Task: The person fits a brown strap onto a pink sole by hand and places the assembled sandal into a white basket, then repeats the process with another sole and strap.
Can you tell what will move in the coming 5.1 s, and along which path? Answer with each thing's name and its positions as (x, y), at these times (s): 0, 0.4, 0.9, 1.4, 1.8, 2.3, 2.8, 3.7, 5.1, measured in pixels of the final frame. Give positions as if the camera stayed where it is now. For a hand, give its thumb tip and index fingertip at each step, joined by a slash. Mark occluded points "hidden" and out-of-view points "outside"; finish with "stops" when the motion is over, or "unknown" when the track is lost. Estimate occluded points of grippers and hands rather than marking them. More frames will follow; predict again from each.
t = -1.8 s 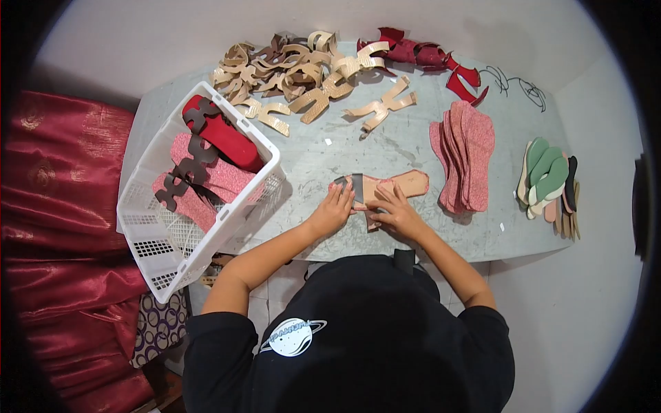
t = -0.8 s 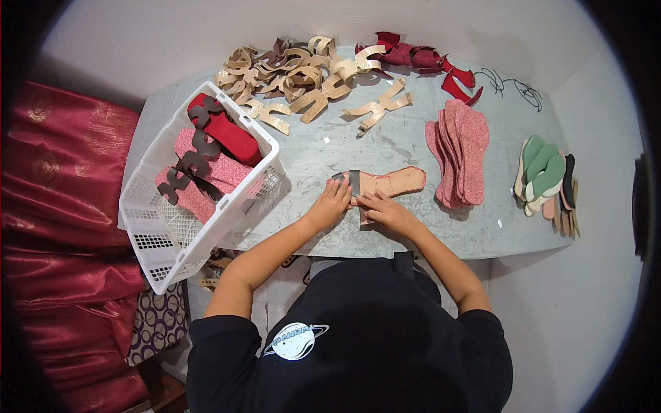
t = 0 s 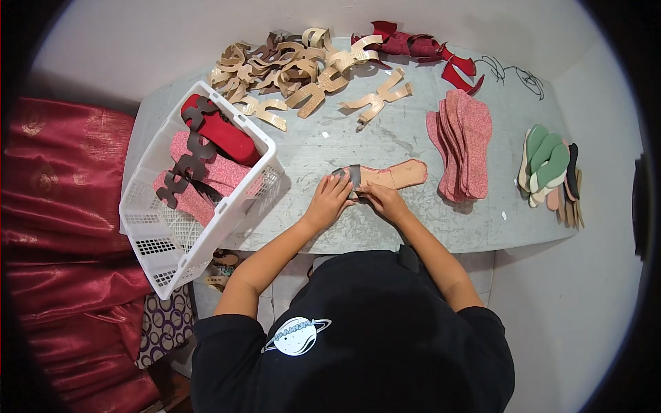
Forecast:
pink sole: (380, 178) (381, 176) (379, 176) (379, 177) (379, 177) (380, 177) (378, 176) (374, 171) (354, 197)
left hand: (353, 204)/(350, 184) (351, 204)/(350, 185) (353, 204)/(349, 186) (353, 203)/(349, 186) (352, 203)/(350, 185) (353, 202)/(352, 184) (353, 202)/(352, 183) (347, 186)/(349, 169) (341, 193)/(330, 172)
right hand: (365, 196)/(363, 190) (363, 194)/(358, 183) (364, 192)/(361, 186) (362, 191)/(362, 185) (359, 187)/(367, 150) (358, 186)/(372, 135) (364, 205)/(362, 188) (367, 184)/(368, 179) (362, 198)/(369, 162)

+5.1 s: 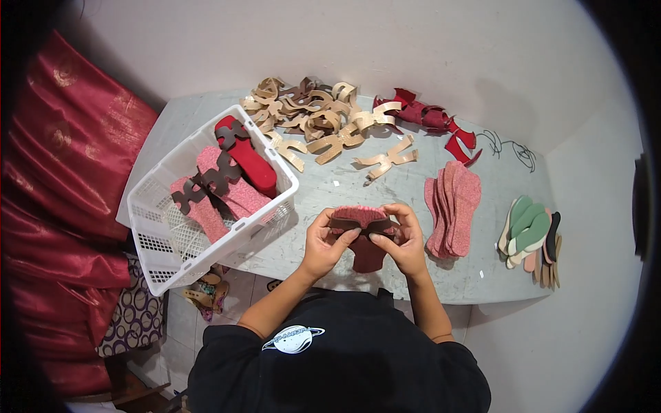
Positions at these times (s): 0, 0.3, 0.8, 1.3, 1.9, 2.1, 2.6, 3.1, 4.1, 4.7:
pink sole: (365, 237) (330, 233) (255, 210) (158, 188) (192, 210) (196, 209) (199, 211) stops
dark brown strap: (362, 226) (326, 207) (246, 180) (157, 168) (184, 191) stops
left hand: (355, 232)/(349, 215) (317, 214)/(314, 198) (244, 191)/(235, 180) (155, 174)/(151, 168) (183, 195)/(178, 195) (188, 194)/(182, 195) (191, 195)/(186, 196) (193, 198)/(183, 198) (199, 178)/(172, 167) (390, 187)/(379, 153)
right hand: (371, 239)/(381, 212) (337, 220)/(339, 199) (258, 189)/(258, 170) (199, 170)/(200, 157) (205, 186)/(204, 177) (203, 186)/(201, 178) (219, 201)/(211, 183) (217, 198)/(204, 180) (233, 183)/(228, 164) (404, 203)/(413, 190)

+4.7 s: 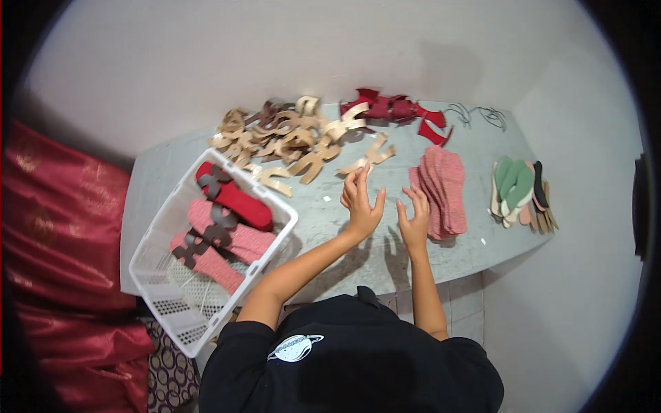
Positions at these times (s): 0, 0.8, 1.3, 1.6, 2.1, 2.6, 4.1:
pink sole: (451, 190) (455, 191) (453, 192) (453, 194) (414, 191) (352, 169) (330, 166)
left hand: (383, 194)/(366, 166) (444, 218)/(437, 196) (440, 218)/(435, 199) (441, 214)/(439, 207) (412, 200)/(412, 199) (356, 183)/(355, 177) (255, 96)/(251, 91)
right hand: (399, 204)/(404, 190) (449, 230)/(466, 219) (448, 229)/(465, 218) (441, 231)/(463, 220) (406, 237)/(428, 221) (363, 223)/(378, 193) (339, 210)/(350, 176)

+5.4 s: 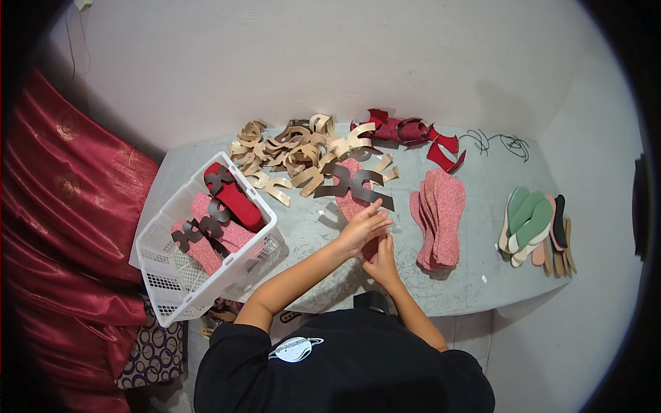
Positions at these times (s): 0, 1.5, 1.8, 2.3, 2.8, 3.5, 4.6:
pink sole: (357, 210) (356, 236) (355, 244) (355, 242) (352, 248) stops
dark brown strap: (353, 184) (346, 216) (346, 226) stops
left hand: (382, 212)/(379, 202) (345, 231)/(331, 227) (340, 244)/(327, 235) (342, 246)/(332, 233) (344, 249)/(335, 231) (337, 245)/(337, 231) (335, 243)/(333, 231)
right hand: (364, 259)/(380, 228) (361, 276)/(375, 243) (364, 273)/(376, 246) (356, 238)/(358, 224) (353, 250)/(359, 232) (368, 236)/(366, 218) (369, 241)/(363, 231)

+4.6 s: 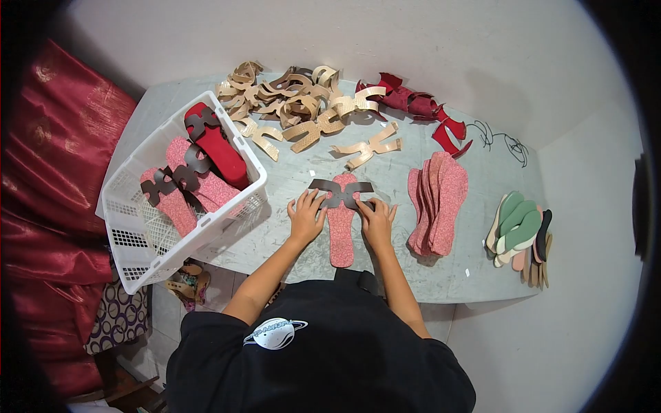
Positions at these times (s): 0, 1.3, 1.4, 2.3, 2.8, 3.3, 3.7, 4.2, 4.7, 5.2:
pink sole: (342, 220) (342, 220) (342, 220) (340, 217) (343, 217) (346, 216) (341, 215) (339, 217) (360, 200) (373, 186)
dark brown strap: (342, 193) (345, 193) (346, 194) (338, 197) (341, 195) (347, 193) (343, 194) (342, 196) (361, 179) (372, 171)
left hand: (325, 210)/(324, 196) (337, 195)/(337, 178) (341, 193)/(342, 175) (342, 194)/(349, 173) (344, 192)/(345, 169) (346, 188)/(349, 167) (339, 190)/(341, 170) (336, 194)/(341, 176) (350, 177)/(355, 160) (354, 165)/(365, 157)
right hand: (362, 213)/(358, 202) (351, 201)/(360, 184) (350, 201)/(360, 184) (349, 201)/(376, 186) (347, 201)/(383, 185) (351, 202)/(386, 180) (377, 192)/(381, 181) (366, 208)/(382, 186) (402, 189)/(389, 177) (378, 188)/(381, 173)

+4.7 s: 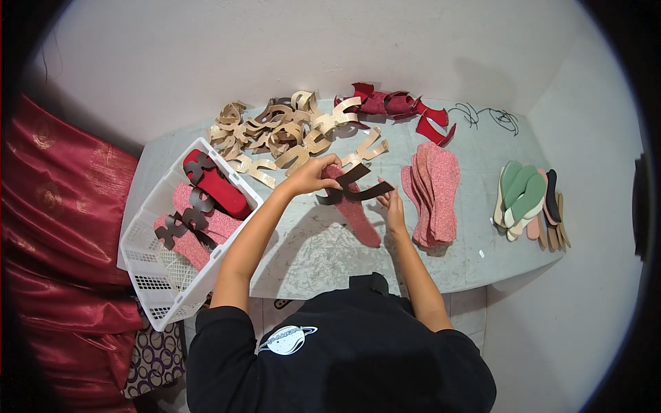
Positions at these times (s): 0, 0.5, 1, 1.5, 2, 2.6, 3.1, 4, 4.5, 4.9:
pink sole: (351, 206) (359, 190) (360, 186) (357, 196) (353, 216) (358, 220) (361, 226) stops
dark brown strap: (349, 187) (356, 177) (362, 180) (367, 201) (331, 205) (334, 208) (338, 212) (341, 216) (337, 214) (334, 214)
left hand: (338, 187)/(339, 171) (338, 176)/(346, 165) (339, 183)/(345, 172) (331, 194)/(336, 183) (325, 221)/(323, 209) (312, 211)/(334, 209) (339, 219)/(339, 212) (340, 224)/(340, 212) (333, 218)/(324, 196) (324, 252)/(327, 231)
right hand: (393, 188)/(379, 180) (366, 192)/(367, 177) (360, 192)/(361, 184) (355, 204)/(355, 198) (351, 228)/(350, 222) (357, 232)/(351, 228) (358, 238)/(352, 234) stops

